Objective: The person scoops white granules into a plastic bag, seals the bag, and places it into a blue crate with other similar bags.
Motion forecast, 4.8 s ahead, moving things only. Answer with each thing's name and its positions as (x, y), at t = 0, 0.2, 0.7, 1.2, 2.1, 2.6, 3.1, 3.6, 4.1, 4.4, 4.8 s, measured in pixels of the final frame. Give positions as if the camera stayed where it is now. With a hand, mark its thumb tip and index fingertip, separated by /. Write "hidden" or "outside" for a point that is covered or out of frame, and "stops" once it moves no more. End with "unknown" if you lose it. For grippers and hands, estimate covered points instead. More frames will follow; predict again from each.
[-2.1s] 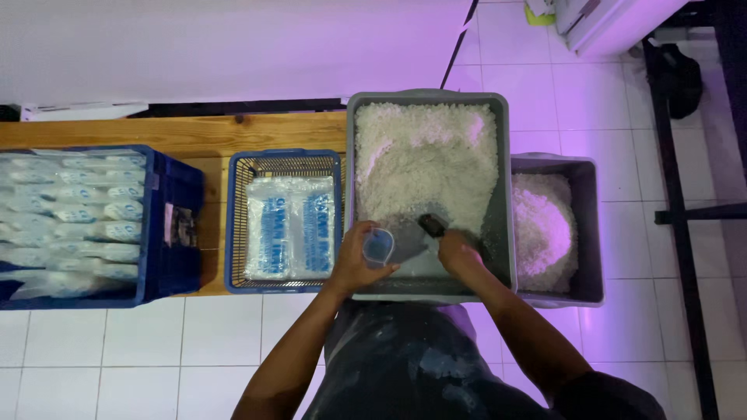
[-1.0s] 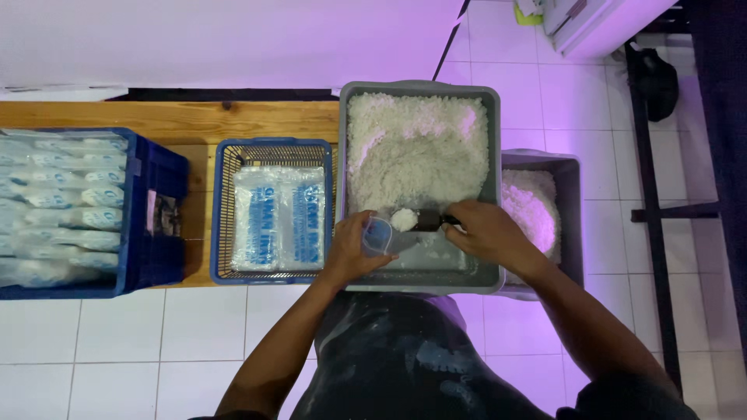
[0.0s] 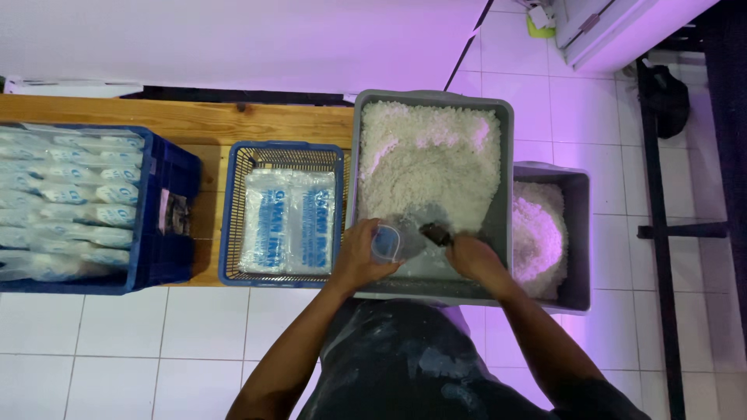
black scoop: (438, 236) (417, 233) (414, 211) (425, 231) (446, 226) (420, 195) (439, 213) (398, 240) (447, 219) (452, 224) (439, 195)
right hand: (442, 251)/(456, 255) (423, 250)/(433, 251) (422, 228)/(428, 225) (444, 236)/(451, 227) (453, 240)/(466, 243) (426, 207)/(431, 208) (455, 228)/(458, 219) (417, 236)/(428, 239) (455, 240)/(467, 236) (460, 247)/(465, 246) (445, 211)/(451, 214)

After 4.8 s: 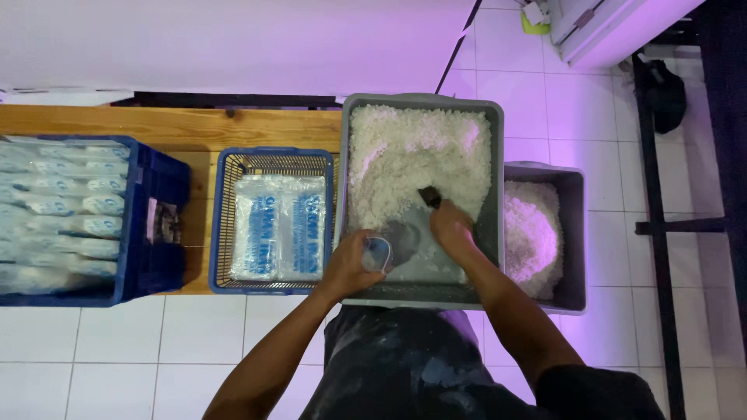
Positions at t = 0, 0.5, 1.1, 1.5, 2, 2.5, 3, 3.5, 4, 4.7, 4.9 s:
black scoop: (432, 198) (441, 213) (379, 251) (437, 220) (404, 202) (427, 214) (390, 249) (434, 217) (404, 202) (424, 221) (407, 240)
right hand: (438, 214)/(444, 216) (450, 234)/(456, 229) (399, 250)/(407, 258) (451, 241)/(462, 235) (407, 216)/(412, 222) (439, 226)/(445, 219) (404, 254)/(416, 246) (445, 235)/(458, 231) (408, 214)/(415, 212) (441, 231)/(448, 224) (422, 241)/(436, 236)

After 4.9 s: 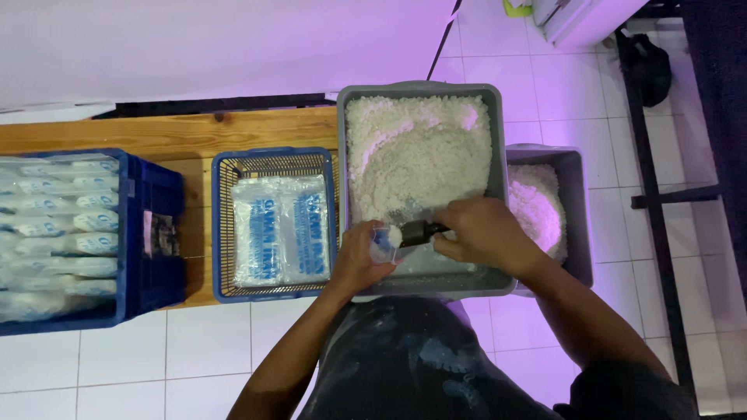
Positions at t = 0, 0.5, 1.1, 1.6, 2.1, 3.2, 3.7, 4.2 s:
black scoop: (414, 233) (406, 234) (399, 206) (417, 196) (408, 234) (416, 195) (420, 194) (439, 204)
right hand: (430, 233)/(443, 227) (419, 245)/(438, 235) (403, 217)/(411, 220) (430, 208)/(437, 203) (420, 238)/(434, 232) (422, 208)/(430, 211) (438, 204)/(438, 204) (475, 205)/(467, 201)

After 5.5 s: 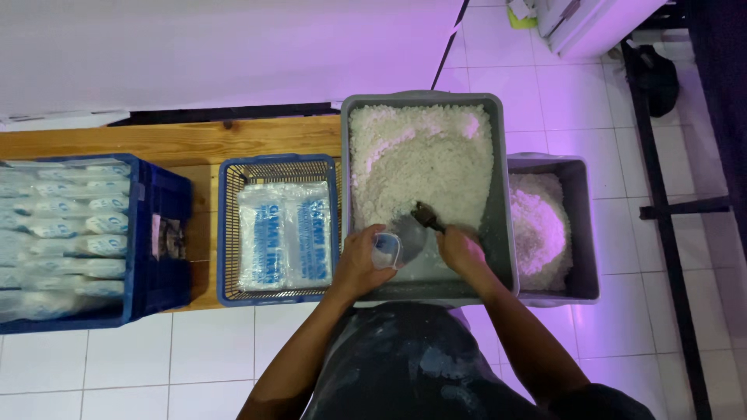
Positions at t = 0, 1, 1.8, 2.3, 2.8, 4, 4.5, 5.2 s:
black scoop: (427, 217) (434, 223) (428, 222) (406, 211) (416, 204) (436, 215) (414, 196) (438, 212)
right hand: (434, 234)/(445, 239) (465, 226)/(463, 227) (455, 229)/(475, 233) (416, 224)/(425, 240) (432, 211)/(437, 219) (459, 222)/(476, 236) (420, 209)/(431, 223) (470, 219)/(471, 223)

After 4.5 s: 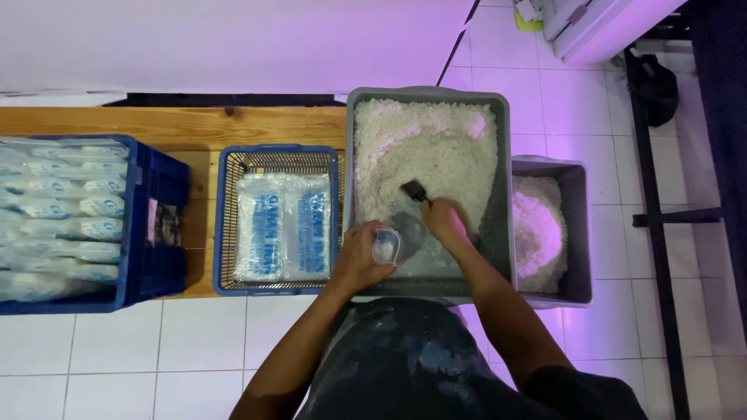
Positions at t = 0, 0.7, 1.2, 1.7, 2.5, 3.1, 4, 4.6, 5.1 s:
black scoop: (416, 192) (438, 210) (394, 265) (440, 208) (438, 237) (492, 255) stops
clear plastic bag with blue print: (386, 246) (387, 245) (385, 247) (386, 246) (384, 246) (384, 246) (387, 236) (401, 233) (398, 239)
left hand: (396, 264)/(381, 225) (397, 265)/(382, 224) (396, 263)/(381, 224) (398, 264)/(381, 225) (396, 264)/(381, 224) (391, 270)/(378, 227) (419, 265)/(382, 215) (400, 258)/(403, 212) (390, 270)/(405, 229)
right hand: (419, 206)/(429, 220) (471, 218)/(472, 223) (409, 251)/(428, 251) (460, 222)/(470, 226) (445, 262)/(457, 260) (392, 271)/(391, 251) (388, 253)/(389, 249) (430, 232)/(437, 231) (444, 197)/(450, 193)

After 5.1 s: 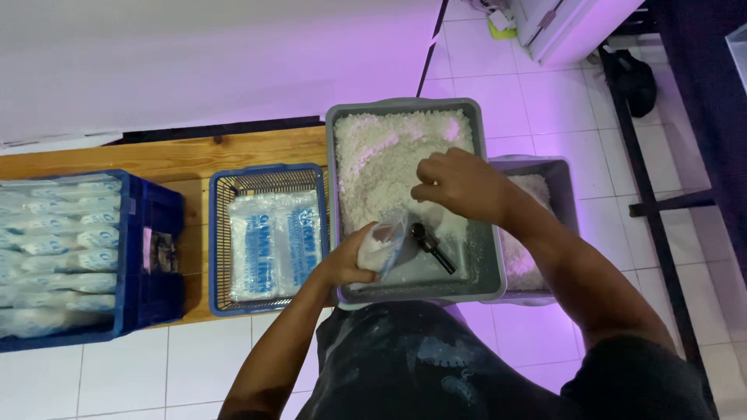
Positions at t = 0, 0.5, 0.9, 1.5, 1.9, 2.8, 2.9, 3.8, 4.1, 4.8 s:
clear plastic bag with blue print: (383, 245) (374, 234) (381, 219) (381, 209) (402, 237) (395, 240) (397, 241) (393, 235) (397, 232) (396, 253)
left hand: (377, 275)/(389, 234) (376, 252)/(387, 206) (399, 238)/(387, 216) (404, 239)/(386, 207) (409, 270)/(407, 236) (403, 273)/(402, 241) (404, 273)/(402, 242) (404, 243)/(409, 221) (396, 235)/(400, 221) (379, 243)/(379, 242)
right hand: (422, 199)/(426, 195) (390, 276)/(377, 248) (388, 259)/(397, 245) (384, 256)/(386, 245) (390, 248)/(393, 223) (413, 221)/(414, 216) (414, 220)/(414, 214) (414, 221)/(414, 220) (401, 235)/(400, 225) (417, 240)/(418, 233)

